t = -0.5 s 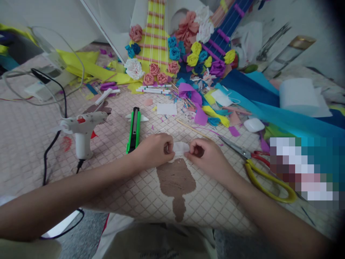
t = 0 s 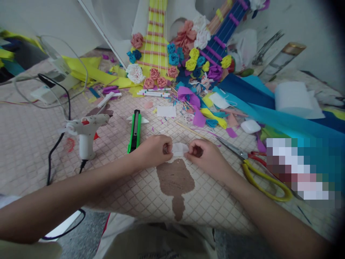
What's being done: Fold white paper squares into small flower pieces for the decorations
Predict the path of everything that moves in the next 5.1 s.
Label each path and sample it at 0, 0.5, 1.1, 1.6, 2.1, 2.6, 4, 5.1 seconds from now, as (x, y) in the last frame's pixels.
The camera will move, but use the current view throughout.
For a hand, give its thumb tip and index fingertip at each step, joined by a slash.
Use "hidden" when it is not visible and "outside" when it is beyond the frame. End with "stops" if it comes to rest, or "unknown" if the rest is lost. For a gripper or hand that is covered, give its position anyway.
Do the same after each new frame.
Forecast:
white paper piece folded into a petal: (180, 150) (177, 151) (186, 155) (200, 139) (196, 147) (185, 146) (179, 163) (177, 164)
left hand: (170, 153)/(167, 153) (163, 148)/(167, 146) (179, 146)/(182, 149) (194, 145)/(192, 152) (194, 149)/(188, 154) (185, 144)/(180, 147) (173, 169)/(172, 170) (173, 171)/(174, 167)
right hand: (187, 155)/(192, 155) (190, 146)/(187, 146) (189, 147)/(185, 143) (200, 136)/(196, 136) (201, 137)/(198, 141) (199, 143)/(196, 134) (187, 169)/(187, 172) (187, 169)/(183, 169)

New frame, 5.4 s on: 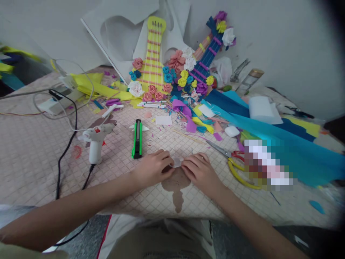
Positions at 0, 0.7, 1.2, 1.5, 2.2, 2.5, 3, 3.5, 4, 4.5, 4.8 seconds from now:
left hand: (174, 169)/(172, 168) (173, 167)/(172, 168) (172, 165)/(171, 167) (171, 164)/(170, 167) (170, 164)/(169, 164) (170, 164)/(168, 163) (171, 164)/(176, 157) (172, 164)/(176, 162) (173, 165)/(176, 163) (175, 162)/(176, 162) (173, 161)/(177, 159)
right hand: (184, 167)/(182, 168) (183, 169)/(181, 169) (183, 167)/(183, 170) (184, 166)/(183, 169) (183, 166)/(184, 168) (181, 170)/(173, 169) (187, 172)/(179, 170) (184, 169)/(179, 167) (182, 169)/(178, 166) (182, 163)/(178, 161) (182, 163)/(179, 162)

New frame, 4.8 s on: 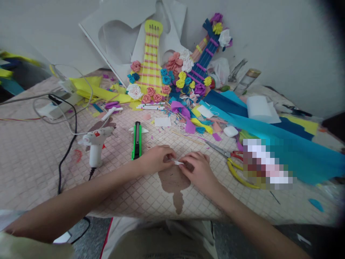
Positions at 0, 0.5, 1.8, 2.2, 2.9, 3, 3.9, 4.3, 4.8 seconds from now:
white paper piece folded into a petal: (177, 163) (175, 163) (176, 162) (180, 132) (179, 135) (179, 135) (178, 138) stops
left hand: (173, 163)/(176, 161) (173, 166)/(175, 163) (171, 164)/(176, 160) (181, 137)/(181, 136) (176, 138)/(177, 140) (176, 138)/(177, 141) (176, 141)/(177, 143) stops
right hand: (181, 164)/(179, 164) (181, 167)/(179, 164) (181, 165)/(178, 162) (182, 134)/(180, 134) (182, 139)/(180, 139) (182, 139)/(180, 139) (181, 142)/(178, 140) (183, 141)/(180, 140) (184, 140)/(181, 138)

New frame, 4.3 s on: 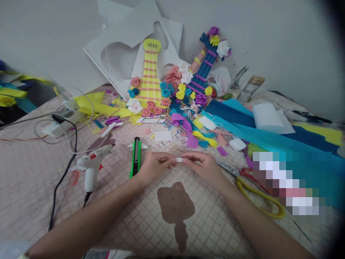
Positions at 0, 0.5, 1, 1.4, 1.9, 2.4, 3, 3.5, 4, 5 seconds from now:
white paper piece folded into a petal: (179, 160) (180, 160) (156, 151) (138, 141) (138, 147) (141, 148) stops
white paper square: (163, 136) (163, 136) (163, 136) (163, 136) (163, 136) (163, 136) (163, 136) (161, 136) (161, 137) (178, 154)
green and black utility knife: (136, 158) (136, 158) (136, 160) (137, 161) (128, 162) (133, 162) (135, 162) (132, 164) (133, 154) (133, 154)
left hand: (176, 160)/(178, 163) (175, 159)/(176, 162) (143, 153)/(136, 151) (138, 157)/(136, 154) (130, 158)/(126, 157) (136, 158)/(133, 156) (138, 158)/(135, 153) (142, 157)/(133, 152) (150, 153)/(149, 148) (174, 147)/(175, 152)
right hand: (184, 160)/(181, 158) (185, 159)/(183, 155) (165, 151)/(164, 148) (145, 142)/(145, 141) (143, 143)/(144, 146) (143, 150)/(143, 147) (143, 151)/(142, 149) (169, 137)/(167, 132) (167, 134)/(167, 134) (189, 154)/(182, 152)

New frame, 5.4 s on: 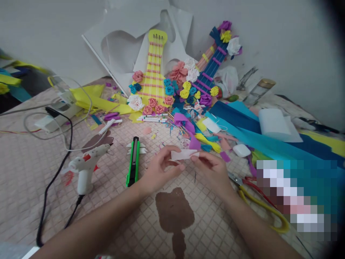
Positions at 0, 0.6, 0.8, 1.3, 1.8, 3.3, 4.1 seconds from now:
white paper square: (183, 154) (186, 158) (186, 159) (182, 159) (182, 160) (184, 162) (183, 162)
left hand: (183, 164)/(181, 154) (181, 160)/(178, 161) (180, 160)/(177, 160) (182, 161)/(181, 157) (181, 160)/(182, 158) (181, 162)/(182, 164) (187, 168)/(185, 167)
right hand: (192, 158)/(190, 158) (192, 161)/(192, 159) (192, 161)/(194, 159) (192, 160)/(195, 153) (192, 159)/(195, 154) (186, 165)/(189, 153) (188, 163)/(190, 153)

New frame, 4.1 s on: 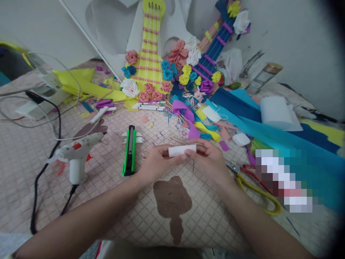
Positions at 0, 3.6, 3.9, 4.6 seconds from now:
white paper square: (182, 150) (187, 145) (189, 145) (187, 147)
right hand: (187, 151)/(189, 142) (194, 147)/(195, 138) (194, 148)/(196, 138) (193, 150)/(195, 138)

